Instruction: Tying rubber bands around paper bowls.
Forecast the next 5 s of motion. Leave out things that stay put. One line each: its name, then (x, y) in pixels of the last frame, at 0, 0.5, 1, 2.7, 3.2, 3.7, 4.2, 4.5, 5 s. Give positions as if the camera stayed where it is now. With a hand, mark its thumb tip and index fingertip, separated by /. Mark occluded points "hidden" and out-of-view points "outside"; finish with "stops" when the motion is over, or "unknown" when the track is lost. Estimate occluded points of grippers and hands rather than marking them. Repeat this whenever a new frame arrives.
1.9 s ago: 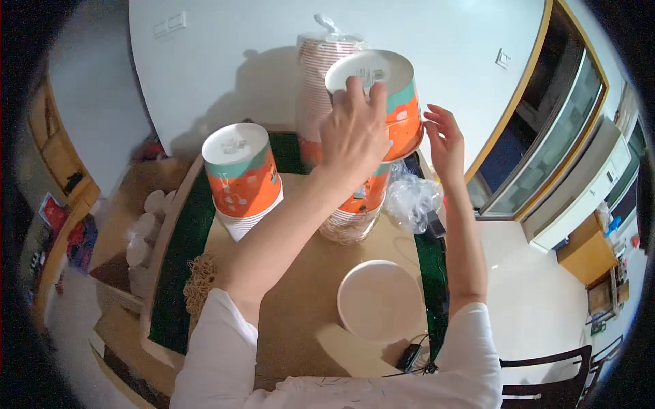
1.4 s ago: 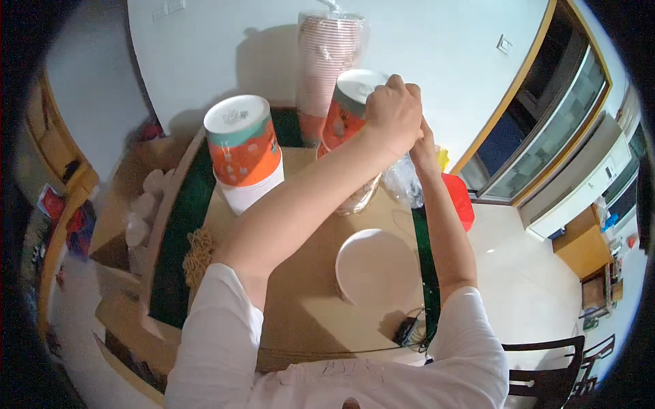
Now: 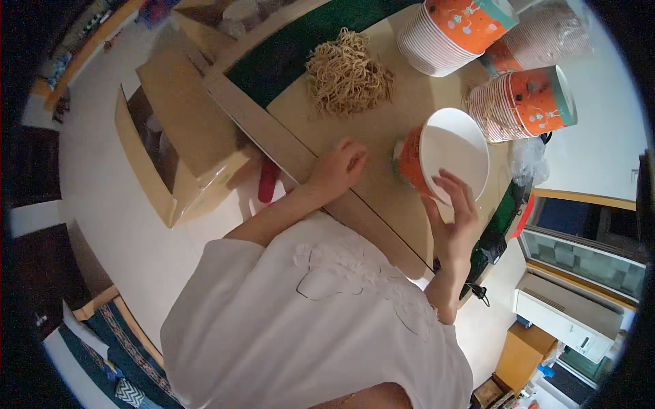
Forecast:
orange paper bowl with teal base: (445, 157) (449, 161) (449, 161) (463, 163) (450, 161) (457, 174) (446, 162) stops
tan string: hidden hidden outside hidden (430, 204) (442, 261) (433, 256) stops
left hand: (361, 160)/(361, 155) (354, 65)/(350, 66) unknown
right hand: (431, 196)/(439, 180) (431, 226)/(434, 216) (426, 218)/(426, 211) (528, 338)/(523, 329) (425, 211)/(410, 211) (414, 228)/(410, 226) (414, 203)/(414, 202) (416, 201)/(416, 200) (419, 201)/(420, 198)

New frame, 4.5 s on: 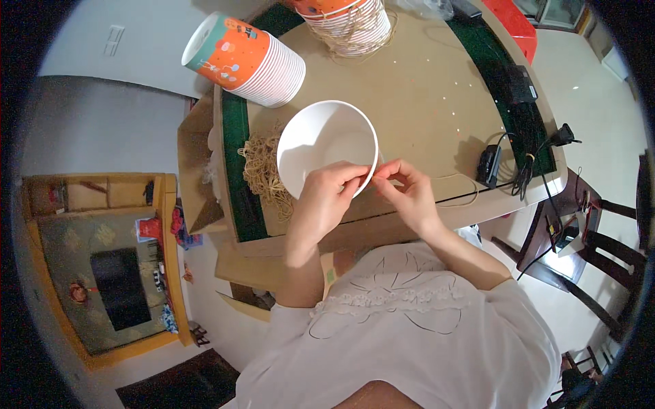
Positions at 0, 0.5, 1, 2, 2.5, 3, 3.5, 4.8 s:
orange paper bowl with teal base: (327, 149) (325, 146) (328, 148) (322, 135) (333, 146) (328, 152) stops
tan string: (455, 187) (450, 196) (356, 162) (372, 140) (373, 148) (370, 172) (371, 179) (364, 157)
left hand: (360, 178)/(369, 167) (360, 169)/(361, 166) (356, 140)/(362, 143) (365, 158)/(360, 160) (370, 159)/(365, 156) (365, 152)/(373, 158) (364, 160)/(369, 159) (351, 157)/(347, 158)
right hand: (376, 180)/(377, 178) (377, 177)/(377, 173) (347, 222)/(335, 213) (370, 136)/(371, 138) (379, 145)/(377, 145) (385, 155)/(374, 142) (383, 158)/(381, 153) (369, 161)/(364, 154)

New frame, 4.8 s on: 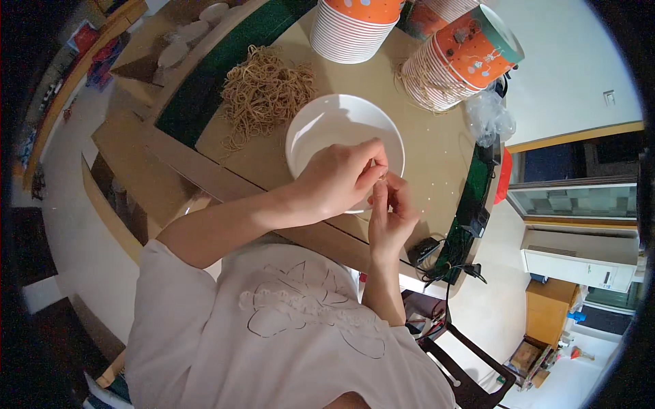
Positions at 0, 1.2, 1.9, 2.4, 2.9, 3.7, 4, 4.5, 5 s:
orange paper bowl with teal base: (345, 145) (342, 149) (343, 149) (344, 146) (356, 128) (405, 146) (405, 146) (396, 150) (364, 152)
tan string: (382, 179) (377, 184) (376, 182) (384, 196) (369, 193) (352, 196) (362, 211) (350, 205) (319, 156)
left hand: (378, 171)/(373, 167) (370, 187)/(375, 169) (370, 172)/(367, 167) (384, 193)/(381, 185) (378, 164)/(377, 167) (330, 218)/(337, 217) (347, 215)/(357, 219) (310, 184)/(317, 168) (356, 228)/(370, 214)
right hand: (378, 184)/(379, 175) (384, 192)/(385, 192) (381, 193)/(383, 192) (387, 197)/(388, 192) (386, 199)/(385, 186) (359, 230)/(362, 221) (374, 226)/(367, 222) (479, 217)/(484, 208) (526, 234)/(534, 215)

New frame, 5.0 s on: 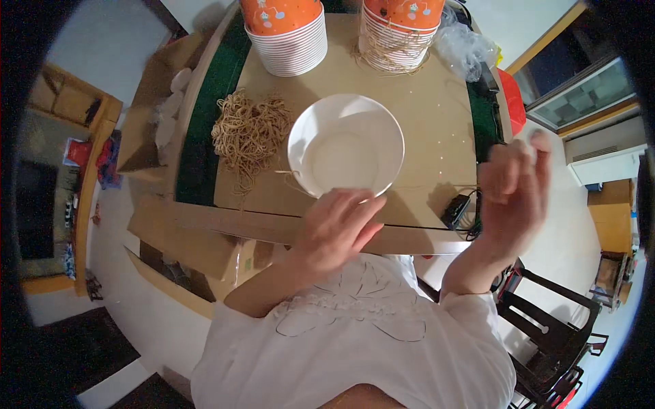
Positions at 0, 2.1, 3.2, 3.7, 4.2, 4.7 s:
orange paper bowl with teal base: (346, 147) (342, 123) (344, 124) (346, 126) (343, 133) (348, 139)
tan string: (290, 176) (373, 152) (385, 152) (386, 158) (386, 167) (399, 157)
left hand: (365, 219)/(369, 202) (368, 157)/(373, 141) (375, 159)/(380, 147) (377, 165)/(382, 153) (382, 161)/(385, 159) (380, 137)/(378, 137)
right hand: (528, 159)/(529, 133) (384, 163)/(385, 158) (391, 158)/(393, 153) (388, 165)/(400, 155) (389, 169)/(397, 160) (410, 142)/(407, 132)

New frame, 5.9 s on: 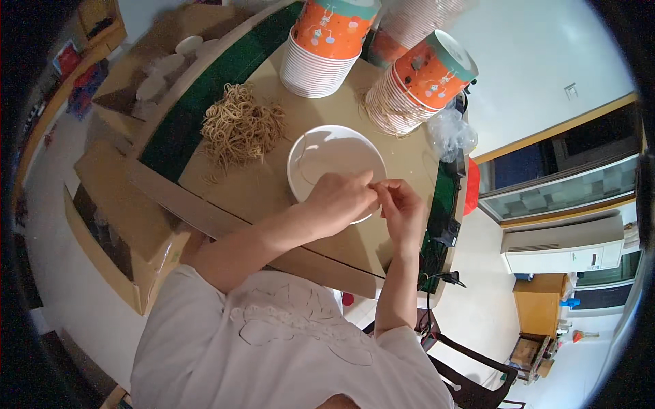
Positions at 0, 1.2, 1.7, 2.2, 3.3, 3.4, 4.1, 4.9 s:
orange paper bowl with teal base: (337, 171) (335, 176) (337, 177) (337, 183) (333, 194) (333, 194) (330, 195) (333, 190)
tan string: (370, 186) (368, 201) (367, 201) (369, 191) (366, 192) (366, 192) (371, 192) (372, 194)
left hand: (369, 204)/(366, 200) (366, 196)/(367, 194) (365, 192)/(363, 189) (364, 192)/(362, 189) (363, 181)/(361, 182) (364, 182)/(361, 182) (364, 185)/(362, 183) (365, 191)/(362, 186)
right hand: (379, 187)/(378, 186) (372, 205)/(374, 204) (367, 206)/(373, 202) (367, 201)/(372, 197) (370, 201)/(370, 198) (370, 201)/(371, 198) (372, 200)/(375, 196) unknown

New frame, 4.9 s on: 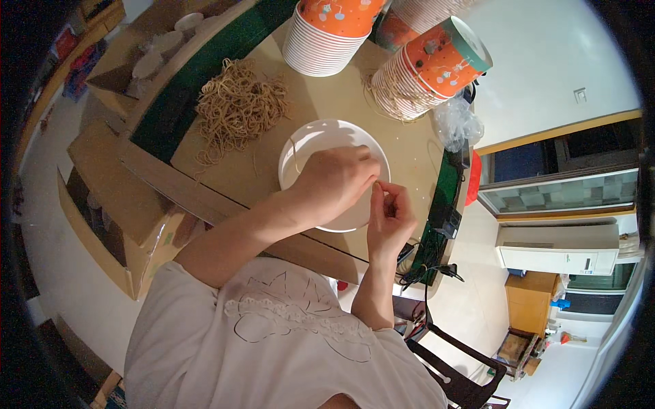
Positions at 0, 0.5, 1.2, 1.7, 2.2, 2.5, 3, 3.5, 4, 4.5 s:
orange paper bowl with teal base: (335, 175) (335, 176) (335, 175) (340, 180) (341, 180) (334, 196) (331, 187) (326, 181) (327, 190) (358, 179)
tan string: (377, 181) (376, 182) (378, 184) (379, 186) (390, 192) (393, 185) (395, 188) (399, 179) (408, 178) (376, 135)
left hand: (370, 177)/(367, 172) (373, 179)/(367, 175) (370, 187)/(365, 186) (366, 176)/(361, 174) (380, 183)/(380, 177) (384, 156)/(387, 151) (404, 169)/(405, 162) (378, 197)/(375, 188) (383, 204)/(382, 199) (335, 124)/(331, 122)

